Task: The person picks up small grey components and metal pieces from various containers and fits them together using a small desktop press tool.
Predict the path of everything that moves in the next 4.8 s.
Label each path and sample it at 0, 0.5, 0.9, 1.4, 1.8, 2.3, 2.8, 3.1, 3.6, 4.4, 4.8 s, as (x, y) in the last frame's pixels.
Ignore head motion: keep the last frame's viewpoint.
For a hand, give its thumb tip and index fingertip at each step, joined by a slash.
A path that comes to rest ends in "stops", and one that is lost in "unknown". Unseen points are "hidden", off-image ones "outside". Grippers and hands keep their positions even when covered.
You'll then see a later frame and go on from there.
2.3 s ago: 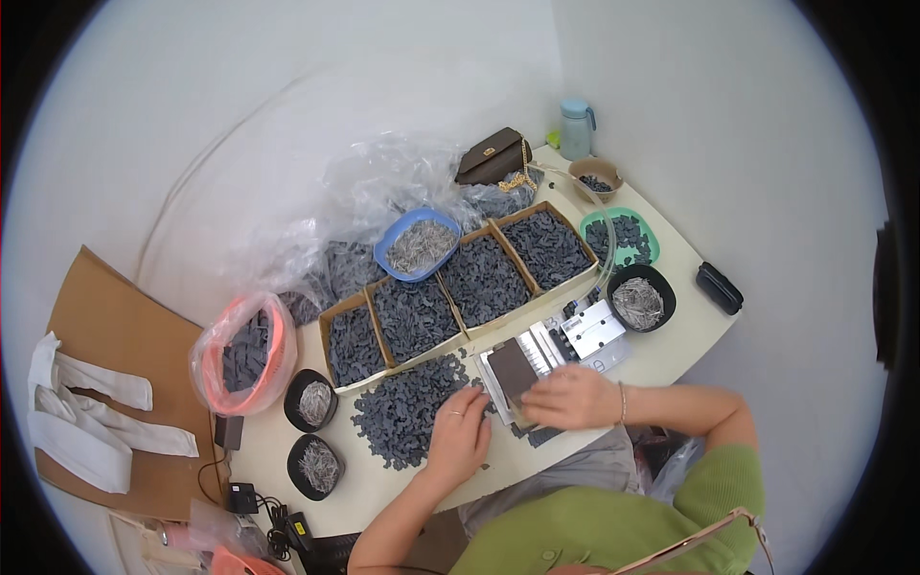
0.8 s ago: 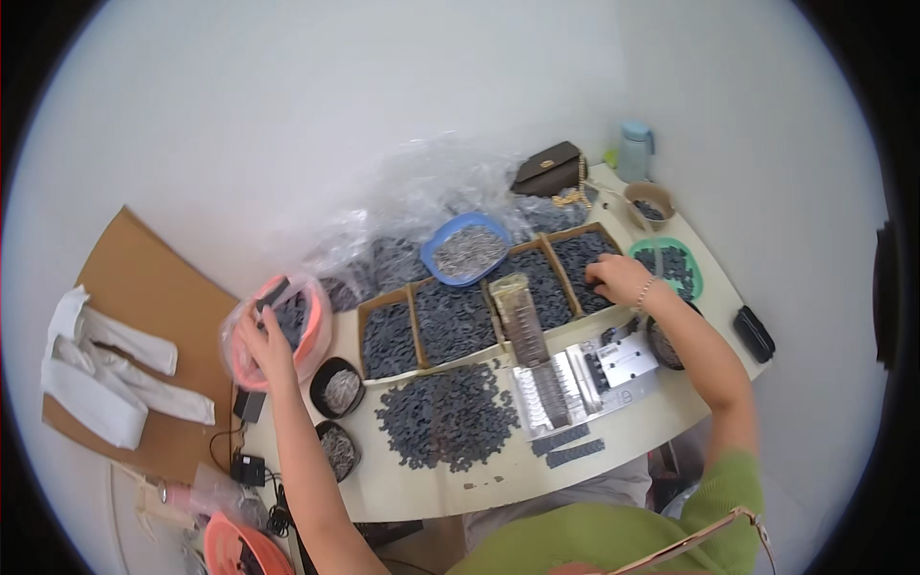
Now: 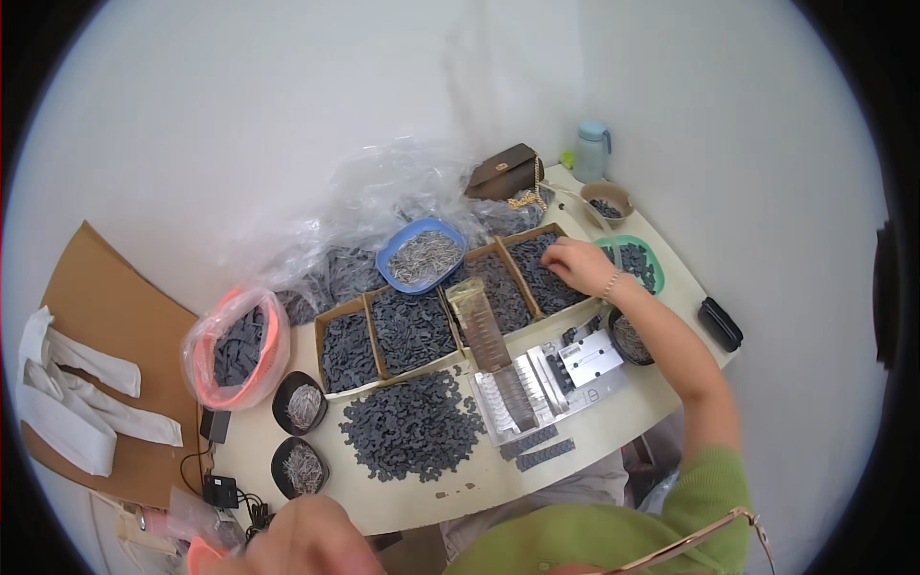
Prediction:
small grey link component: hidden hidden (646, 291) (590, 339) (579, 357) (525, 403) hidden hidden hidden hidden hidden
right hand: (554, 269)/(548, 264) (555, 266)/(551, 258) (645, 294)/(633, 278) (595, 342)/(584, 332) (583, 362)/(575, 352) (539, 407)/(524, 400) (523, 435)/(509, 425) (527, 441)/(510, 427) (508, 317)/(507, 314) (520, 431)/(505, 417) (472, 395)/(466, 388)

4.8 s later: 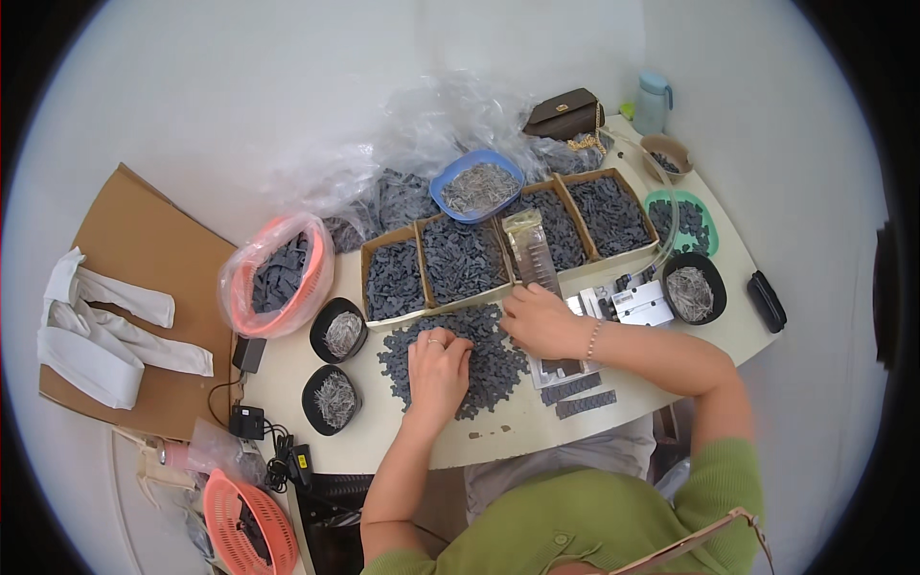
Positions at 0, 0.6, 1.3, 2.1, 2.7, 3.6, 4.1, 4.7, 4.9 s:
left hand: (470, 354)/(470, 347) (519, 337)/(517, 334) (512, 373)/(515, 352) (465, 332)/(467, 324) (473, 335)/(481, 319) (506, 344)/(508, 333) (517, 326)/(524, 316) (518, 324)/(522, 315) (531, 338)/(539, 325)
right hand: (517, 334)/(511, 327) (564, 365)/(550, 352) (510, 338)/(503, 332) (555, 335)/(555, 327) (527, 374)/(524, 364) (567, 338)/(557, 314) (686, 238)/(684, 231) (688, 236)/(687, 230) (690, 222)/(688, 218)

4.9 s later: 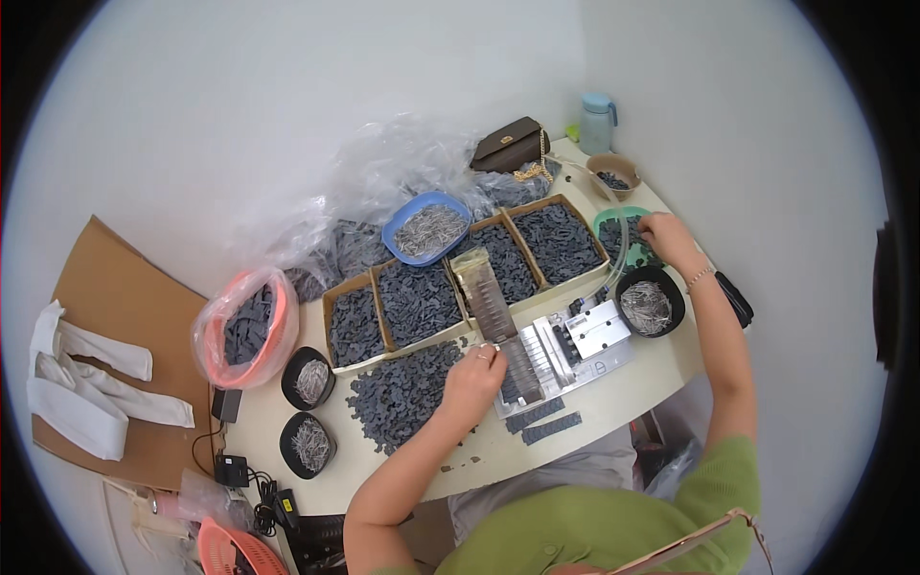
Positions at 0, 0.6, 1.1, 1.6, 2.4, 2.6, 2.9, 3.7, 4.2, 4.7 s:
left hand: (494, 370)/(501, 357) (406, 399)/(407, 380) (312, 440)/(308, 436) (299, 440)/(295, 441) (506, 407)/(516, 390) (517, 406)/(530, 389) (520, 415)/(523, 385) (536, 436)/(511, 382) (448, 421)/(418, 380) (322, 385)/(320, 380)
right hand: (646, 236)/(644, 232) (507, 356)/(502, 347) (517, 363)/(511, 354) (517, 364)/(509, 352) (643, 313)/(643, 305) (652, 306)/(654, 301) (644, 312)/(645, 307) (614, 314)/(619, 309) (542, 401)/(532, 378) (491, 283)/(489, 269)

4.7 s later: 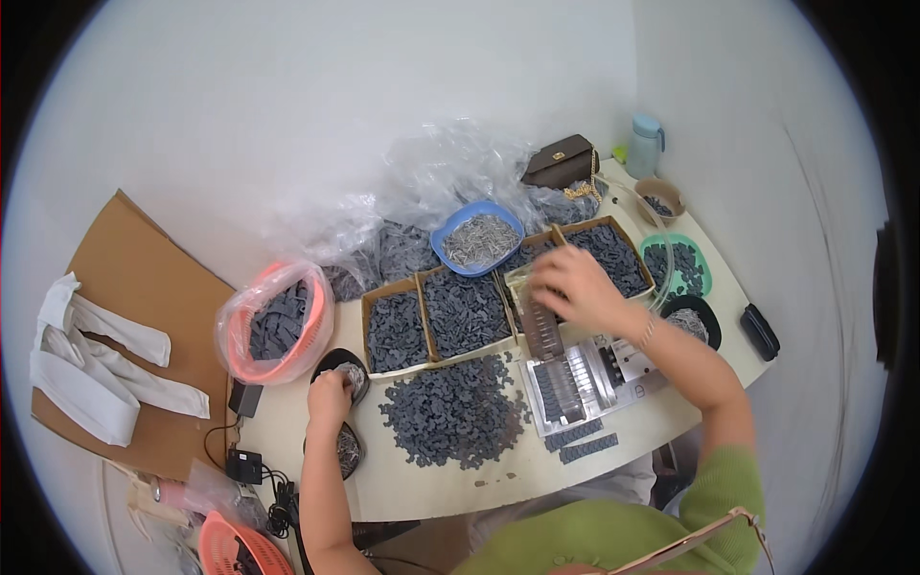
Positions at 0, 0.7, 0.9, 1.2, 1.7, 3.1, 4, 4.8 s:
left hand: (349, 388)/(347, 383) (344, 383)/(339, 385) (405, 392)/(402, 390) (545, 411)/(540, 405) (554, 415)/(553, 393) (569, 419)/(547, 370) (576, 439)/(554, 387) (564, 431)/(543, 382)
right hand: (540, 300)/(539, 285) (485, 247)/(481, 243) (502, 243)/(499, 238) (488, 250)/(490, 244) (502, 236)/(501, 234) (570, 389)/(559, 362) (572, 411)/(563, 377) (519, 264)/(523, 255)

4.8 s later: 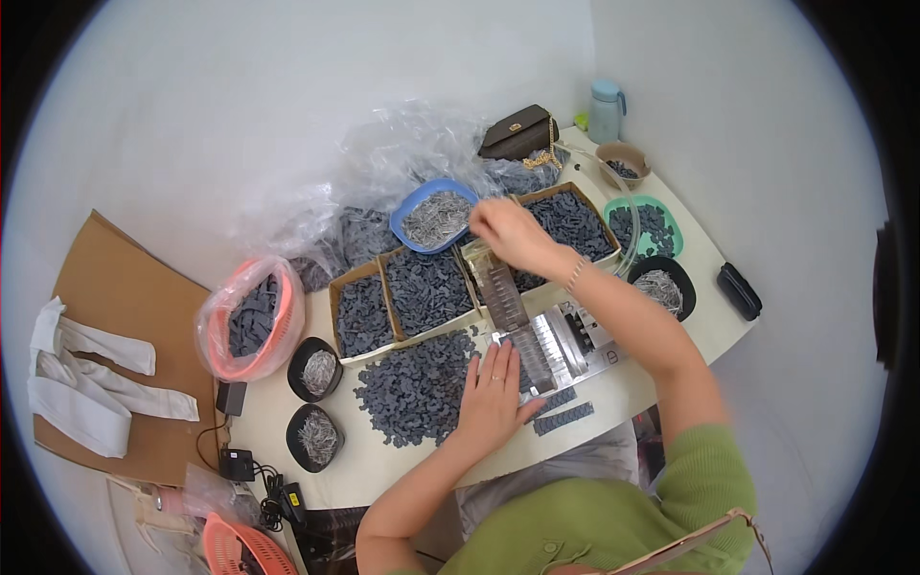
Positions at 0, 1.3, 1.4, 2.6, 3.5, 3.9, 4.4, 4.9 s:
left hand: (539, 402)/(513, 353) (513, 405)/(514, 381) (518, 405)/(518, 381) (364, 319)/(365, 302) (489, 358)/(493, 347) (514, 408)/(524, 385) (530, 411)/(526, 394) (445, 295)/(444, 286)
right hand: (477, 236)/(481, 227) (514, 292)/(506, 267) (504, 272)/(497, 242) (578, 238)/(571, 235) (567, 324)/(557, 317) (552, 355)/(542, 348) (537, 381)/(530, 372) (544, 406)/(520, 397)

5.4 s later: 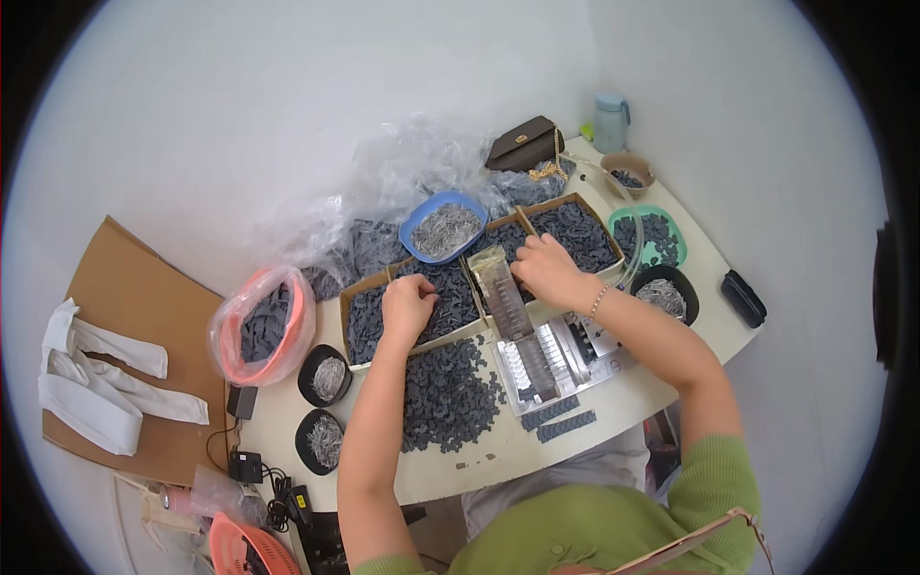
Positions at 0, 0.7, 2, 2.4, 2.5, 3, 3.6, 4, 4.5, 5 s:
left hand: (433, 297)/(429, 290) (512, 412)/(525, 392) (520, 393)/(526, 376) (520, 409)/(527, 382) (520, 406)/(527, 379) (471, 365)/(473, 359) (519, 404)/(527, 374) (507, 404)/(514, 381) (447, 367)/(453, 360) (508, 361)/(514, 352)
right hand: (526, 278)/(524, 275) (537, 372)/(533, 365) (534, 366)/(530, 362) (530, 367)/(527, 360) (532, 364)/(527, 357) (544, 372)/(526, 365) (491, 352)/(485, 349) (479, 352)/(475, 349) (531, 370)/(524, 363) (630, 249)/(621, 238)

